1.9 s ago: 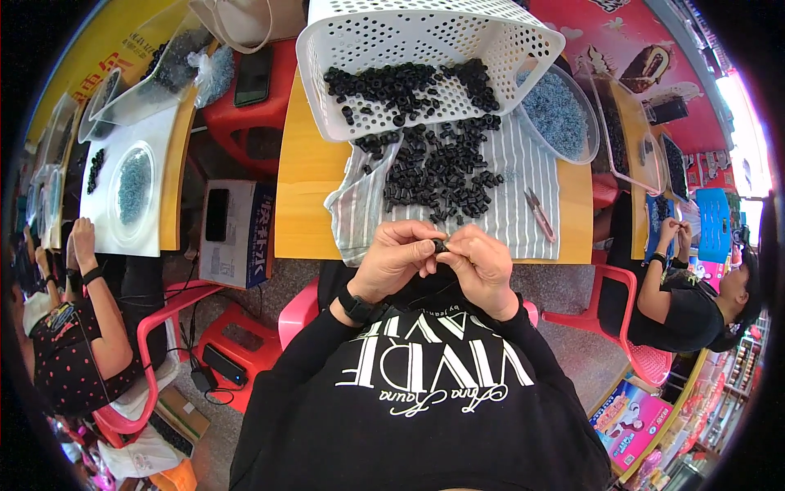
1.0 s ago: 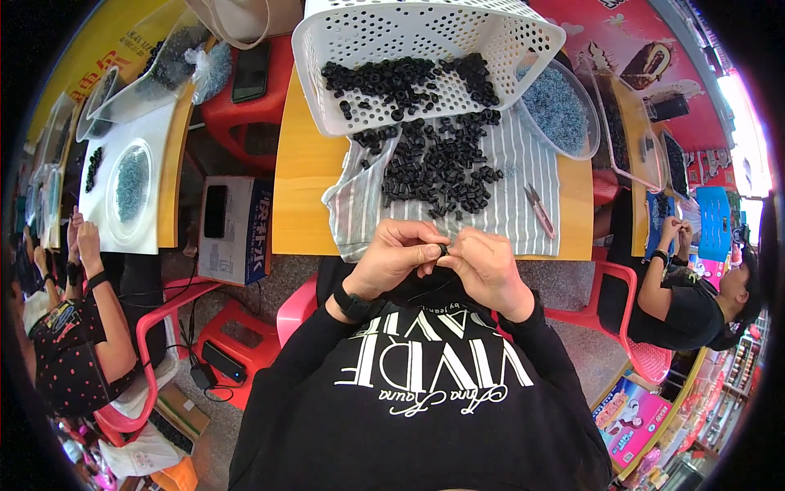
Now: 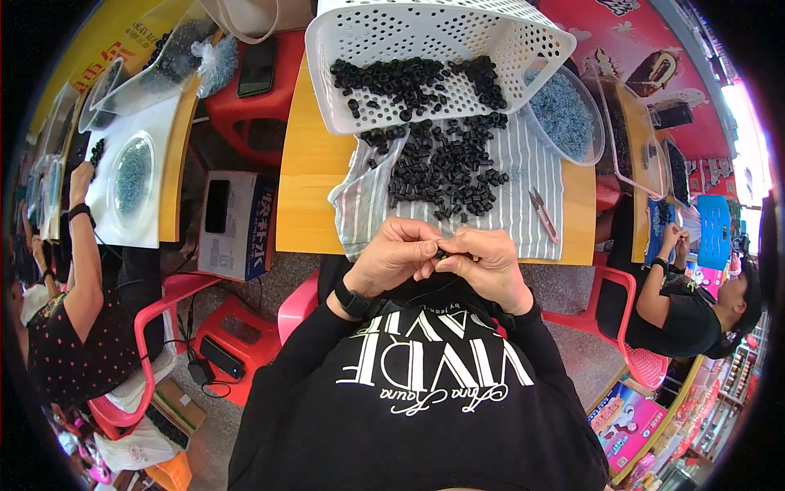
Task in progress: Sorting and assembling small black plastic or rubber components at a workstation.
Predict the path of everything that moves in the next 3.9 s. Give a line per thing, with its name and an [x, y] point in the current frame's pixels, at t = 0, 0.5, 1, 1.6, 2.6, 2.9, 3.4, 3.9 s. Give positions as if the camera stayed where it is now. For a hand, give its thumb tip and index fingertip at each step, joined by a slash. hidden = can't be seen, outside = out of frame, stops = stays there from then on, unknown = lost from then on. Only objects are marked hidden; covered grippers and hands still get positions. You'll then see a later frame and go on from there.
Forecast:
small black rubber component: [442, 253] [439, 247] [444, 243] hidden [439, 235] stops
pink thread snips: [542, 215] [542, 215] [542, 215] [542, 215] [544, 213] [545, 213] [492, 241] [460, 247]
left hand: [431, 243]/[440, 244] [431, 242]/[439, 244] [433, 239]/[449, 231] [436, 242]/[457, 227] [440, 251]/[452, 226] stops
right hand: [438, 266]/[440, 247] [432, 259]/[435, 250] [438, 253]/[446, 235] [443, 259]/[445, 233] [542, 217]/[547, 205] [544, 216]/[546, 208] [482, 250]/[483, 232] [470, 256]/[470, 245]

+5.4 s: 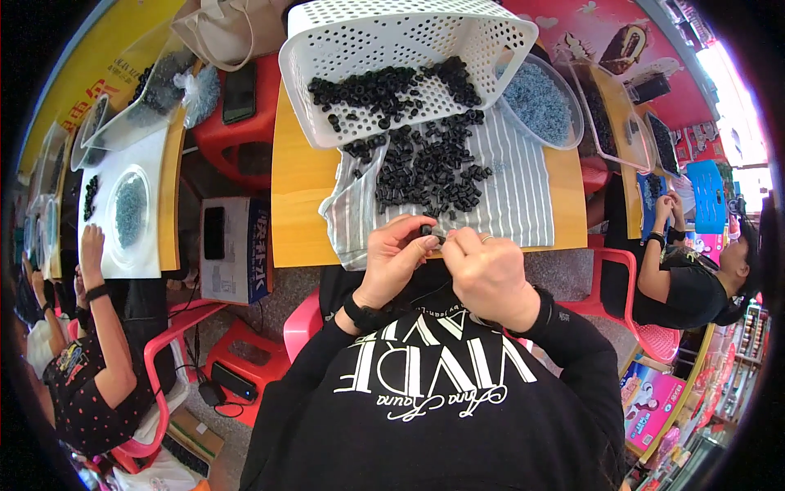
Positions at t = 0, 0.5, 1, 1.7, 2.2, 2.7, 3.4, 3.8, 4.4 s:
small black rubber component: [426, 230] [428, 233] [429, 232] [447, 231] [439, 233] hidden hidden hidden [442, 235]
pink thread snips: [442, 236] [539, 200] [536, 209] stops
left hand: [434, 239]/[436, 225] [420, 240]/[438, 210] [420, 234]/[432, 199] [400, 217]/[401, 193] [411, 221]/[414, 200] [474, 296]/[484, 244] [465, 288]/[481, 262] [459, 277]/[454, 217] [433, 248]/[435, 225]
right hand: [456, 254]/[459, 248] [538, 206]/[544, 202] [439, 251]/[436, 222] [449, 240]/[451, 226] [440, 240]/[440, 225] [434, 254]/[431, 240] [429, 250]/[427, 239] [437, 232]/[438, 221] [434, 246]/[440, 226]

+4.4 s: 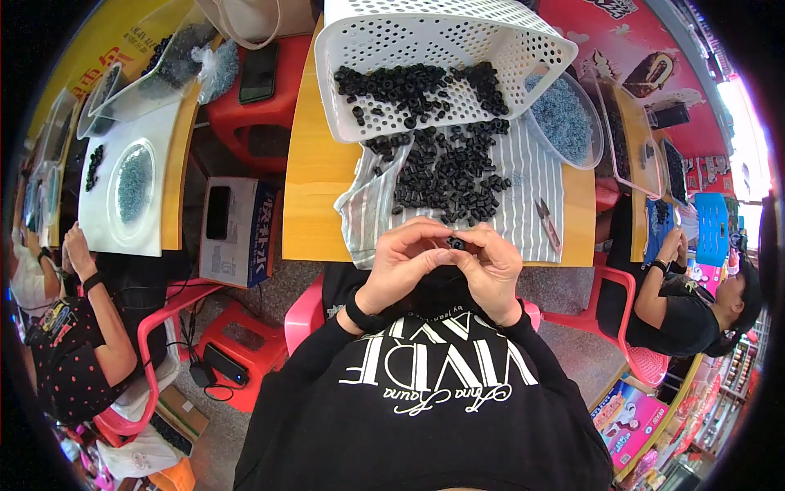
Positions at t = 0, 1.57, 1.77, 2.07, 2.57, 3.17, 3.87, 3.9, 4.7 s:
left hand: [447, 255]/[450, 232] [471, 282]/[481, 259] [470, 279]/[478, 247] [424, 234]/[415, 201] [434, 240]/[439, 246] [435, 239]/[438, 246] [424, 236]/[437, 225] [424, 235]/[437, 224] [431, 235]/[443, 226]
right hand: [447, 252]/[455, 233] [426, 261]/[427, 251] [426, 260]/[427, 250] [438, 249]/[444, 231] [435, 261]/[447, 241] [435, 257]/[448, 243] [637, 174]/[643, 165] [653, 166]/[660, 158] [462, 171]/[464, 159]

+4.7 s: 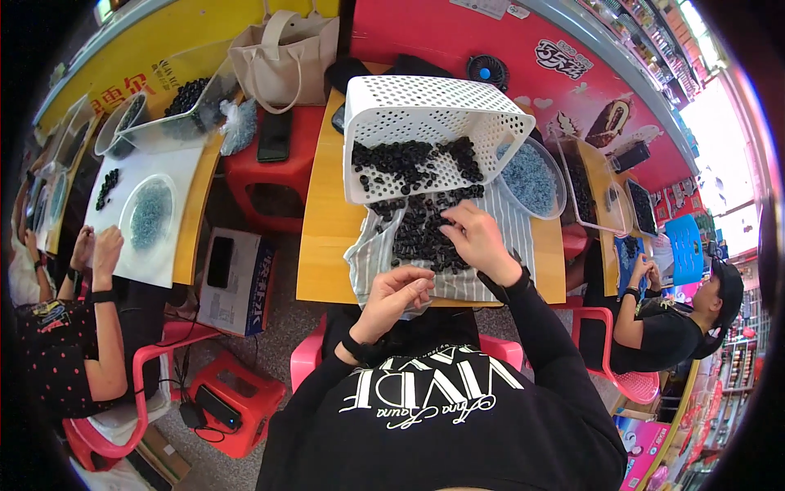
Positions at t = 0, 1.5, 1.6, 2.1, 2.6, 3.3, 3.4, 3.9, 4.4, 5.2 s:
small black rubber component: hidden [418, 270] [416, 269] [416, 264] [413, 266] [409, 265] [407, 266] [405, 260] [400, 264] [393, 259]
left hand: [423, 282]/[432, 275] [411, 269]/[422, 260] [411, 269]/[421, 259] [411, 264]/[421, 255] [408, 265]/[419, 255] [404, 264]/[415, 253] [402, 265]/[413, 254] [400, 259]/[412, 249] [393, 266]/[404, 255] [388, 258]/[399, 248]
right hand: [446, 228]/[447, 218] [497, 253]/[498, 247] [493, 252]/[494, 246] [491, 247]/[491, 242] [486, 249]/[489, 245] [485, 248]/[488, 243] [483, 247]/[487, 244] [485, 243]/[485, 242] [540, 286]/[542, 280] [529, 307]/[531, 305]

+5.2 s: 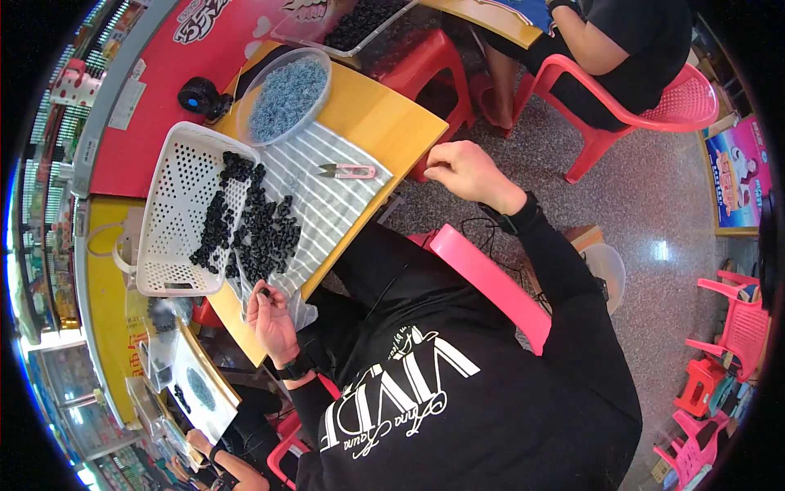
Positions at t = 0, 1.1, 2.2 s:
small black rubber component: [265, 292] [302, 265] hidden
left hand: [259, 297]/[261, 281] [302, 268]/[300, 252] [354, 240]/[344, 225]
right hand: [430, 172]/[434, 166] [452, 191]/[451, 187] [390, 211]/[391, 201]

